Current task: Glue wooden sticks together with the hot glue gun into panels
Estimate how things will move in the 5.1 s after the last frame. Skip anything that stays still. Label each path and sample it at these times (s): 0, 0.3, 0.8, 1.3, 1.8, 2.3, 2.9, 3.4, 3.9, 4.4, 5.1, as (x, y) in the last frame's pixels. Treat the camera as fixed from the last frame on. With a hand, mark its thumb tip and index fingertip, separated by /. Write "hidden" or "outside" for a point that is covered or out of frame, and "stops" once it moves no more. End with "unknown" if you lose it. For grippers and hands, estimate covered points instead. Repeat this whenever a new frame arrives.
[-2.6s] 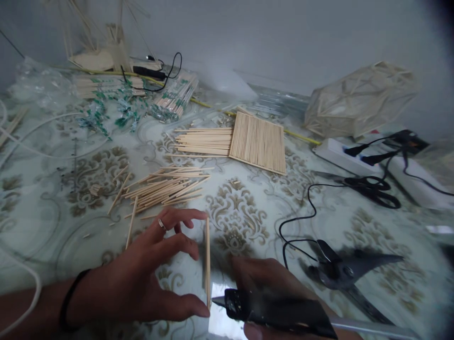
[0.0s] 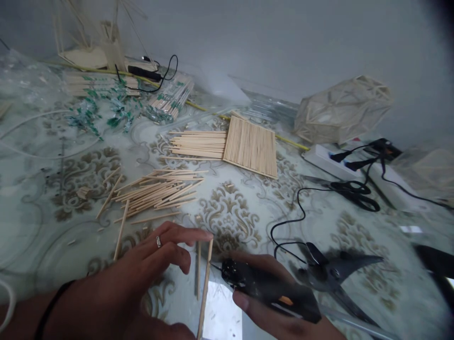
black hot glue gun: (268, 288) (269, 282) (267, 276) (264, 258) (259, 253) (258, 255) (257, 255) (256, 257) (258, 245) (236, 225) (238, 232)
thin wooden stick: (205, 289) (206, 292) (206, 293) (197, 266) (190, 260) (195, 262) (193, 267) (193, 270) (195, 271) (194, 291) (199, 316)
thin wooden stick: (196, 269) (196, 269) (196, 269) (196, 269) (196, 269) (196, 269) (198, 268) (197, 270) (197, 271) (198, 294) (202, 319)
left hand: outside/(189, 280) (185, 337)/(190, 282) (185, 333)/(190, 288) (179, 298)/(175, 270) (174, 278)/(183, 262) (178, 283)/(191, 261) (178, 286)/(196, 262) (175, 290)/(194, 267) (182, 295)/(193, 262) (182, 317)/(181, 295) (171, 330)/(204, 316)
right hand: (234, 293)/(227, 259) (234, 283)/(228, 255) (234, 277)/(232, 251) (237, 256)/(230, 254) (245, 249)/(214, 244) (245, 253)/(212, 242) (241, 257)/(210, 244) (238, 258)/(210, 244) (248, 254)/(248, 244) (239, 285)/(230, 258) (210, 286)/(206, 297)

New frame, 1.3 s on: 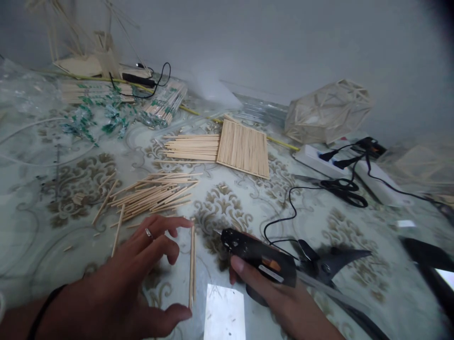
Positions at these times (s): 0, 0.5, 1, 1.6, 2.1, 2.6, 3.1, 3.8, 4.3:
black hot glue gun: (258, 257) (253, 252) (251, 254) (251, 254) (250, 255) (253, 244) (229, 226) (232, 232) (232, 232)
thin wooden stick: (192, 266) (186, 262) (191, 263) (189, 268) (189, 271) (190, 272) (188, 290) (193, 314) (188, 326)
thin wooden stick: (193, 267) (193, 267) (193, 267) (193, 268) (192, 271) (193, 272) (192, 292) (196, 317) (191, 328)
left hand: (175, 299)/(170, 271) (170, 280)/(178, 264) (175, 285)/(187, 262) (174, 288)/(191, 262) (172, 291)/(190, 267) (178, 296)/(188, 263) (177, 317)/(174, 294) (167, 331)/(197, 313) outside/(195, 324)
right hand: (231, 255)/(225, 254) (236, 248)/(209, 244) (236, 251)/(207, 242) (233, 255)/(205, 245) (231, 257)/(205, 245) (242, 253)/(241, 243) (230, 282)/(222, 256) (202, 284)/(200, 295) (197, 298)/(196, 305)

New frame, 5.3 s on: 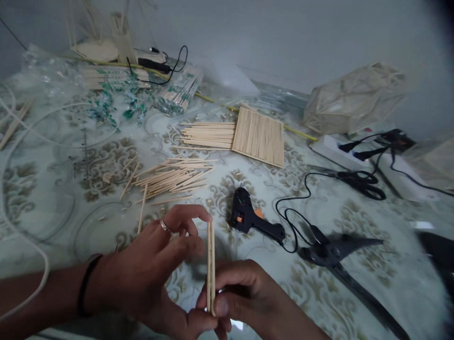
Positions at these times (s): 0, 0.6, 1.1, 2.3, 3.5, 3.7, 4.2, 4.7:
thin wooden stick: (209, 266) (209, 268) (212, 295) (212, 293) (223, 275) (224, 273) (218, 229) (225, 227)
thin wooden stick: (213, 266) (213, 268) (216, 295) (216, 293) (226, 273) (227, 272) (220, 226) (225, 225)
left hand: (205, 302)/(209, 258) (214, 317)/(206, 257) outside/(214, 303) outside/(200, 290) (205, 236)/(207, 239) (204, 237)/(199, 244) (193, 202)/(190, 214) (195, 213)/(190, 222)
right hand: (208, 310)/(197, 313) (210, 324)/(196, 324) (223, 286)/(202, 280) (212, 301)/(202, 308) (222, 269)/(204, 276) (224, 266)/(208, 279) (242, 247)/(237, 243) (252, 233)/(247, 235)

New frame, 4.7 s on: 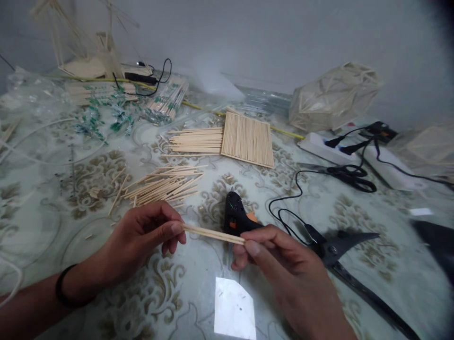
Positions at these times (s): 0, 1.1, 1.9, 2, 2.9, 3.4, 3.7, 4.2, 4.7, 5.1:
thin wooden stick: (214, 236) (221, 233) (205, 269) (200, 278) (185, 293) (202, 259) (214, 245) (213, 248) (212, 252) (212, 256)
thin wooden stick: (215, 233) (222, 229) (205, 266) (200, 275) (185, 290) (202, 254) (214, 241) (213, 245) (213, 249) (213, 253)
left hand: (183, 224)/(179, 233) (170, 213)/(173, 239) (183, 227)/(190, 237) (194, 252)/(203, 253) (193, 268)/(189, 280) (175, 219)/(161, 257) (175, 216)/(186, 213) (192, 246)/(190, 251) (190, 242)/(185, 257) (192, 245)/(187, 256)
right hand: (242, 240)/(238, 242) (251, 232)/(248, 237) (238, 246)/(234, 258) (232, 253)/(228, 268) (219, 274)/(212, 290) (236, 250)/(231, 252) (251, 242)/(243, 244) (242, 247)/(235, 249) (231, 256)/(226, 266) (234, 259)/(235, 284)

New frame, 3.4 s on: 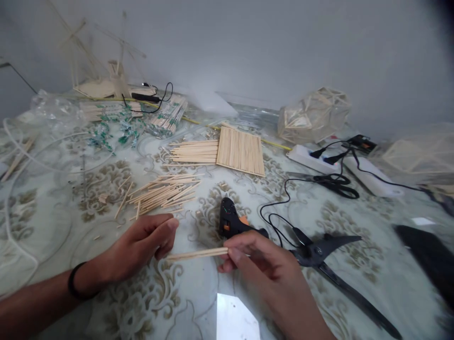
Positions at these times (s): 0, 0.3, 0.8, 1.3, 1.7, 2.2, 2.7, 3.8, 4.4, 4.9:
thin wooden stick: (199, 255) (209, 243) (209, 247) (208, 251) (208, 254) (206, 250) (210, 248) (214, 245) (214, 248) (212, 256)
thin wooden stick: (199, 251) (209, 239) (209, 244) (208, 248) (208, 251) (207, 247) (210, 245) (215, 242) (215, 245) (212, 252)
left hand: (175, 220)/(163, 254) (175, 218)/(186, 216) (190, 244)/(188, 249) (189, 241)/(184, 255) (190, 244)/(185, 255) (191, 244)/(178, 256) (188, 243)/(180, 249) (185, 232)/(177, 247) (173, 218)/(157, 254) (184, 243)/(172, 250)
right hand: (227, 247)/(224, 250) (239, 239)/(234, 242) (233, 245)/(228, 248) (224, 252)/(220, 263) (226, 255)/(227, 278) (231, 251)/(232, 275) (234, 248)/(235, 275) (242, 241)/(244, 270) (241, 242)/(240, 267) (240, 245)/(242, 272)

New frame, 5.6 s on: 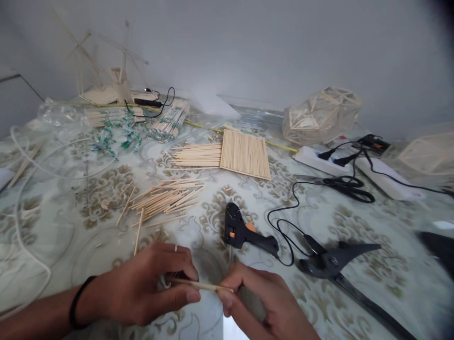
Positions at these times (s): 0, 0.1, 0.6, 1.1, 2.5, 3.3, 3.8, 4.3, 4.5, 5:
thin wooden stick: (202, 286) (202, 286) (203, 283) (210, 297) (205, 302) (207, 298) (213, 304) (209, 292) (199, 290) (204, 260)
thin wooden stick: (203, 284) (202, 283) (203, 281) (211, 295) (206, 299) (207, 295) (213, 301) (209, 289) (200, 287) (206, 257)
left hand: (201, 291)/(192, 297) (198, 284)/(191, 297) (196, 276)/(186, 292) (200, 291)/(193, 301) outside/(185, 312) (196, 295)/(182, 314) (198, 307)/(188, 320) (195, 295)/(179, 306) (192, 288)/(174, 305) (184, 243)/(176, 268)
right hand: (219, 287)/(225, 308) (219, 286)/(224, 306) (210, 300)/(219, 309) (210, 298)/(216, 318) (210, 302)/(211, 316) (205, 316)/(207, 319) (211, 300)/(222, 331) (212, 292)/(218, 317) (209, 293)/(218, 318) (224, 270)/(231, 306)

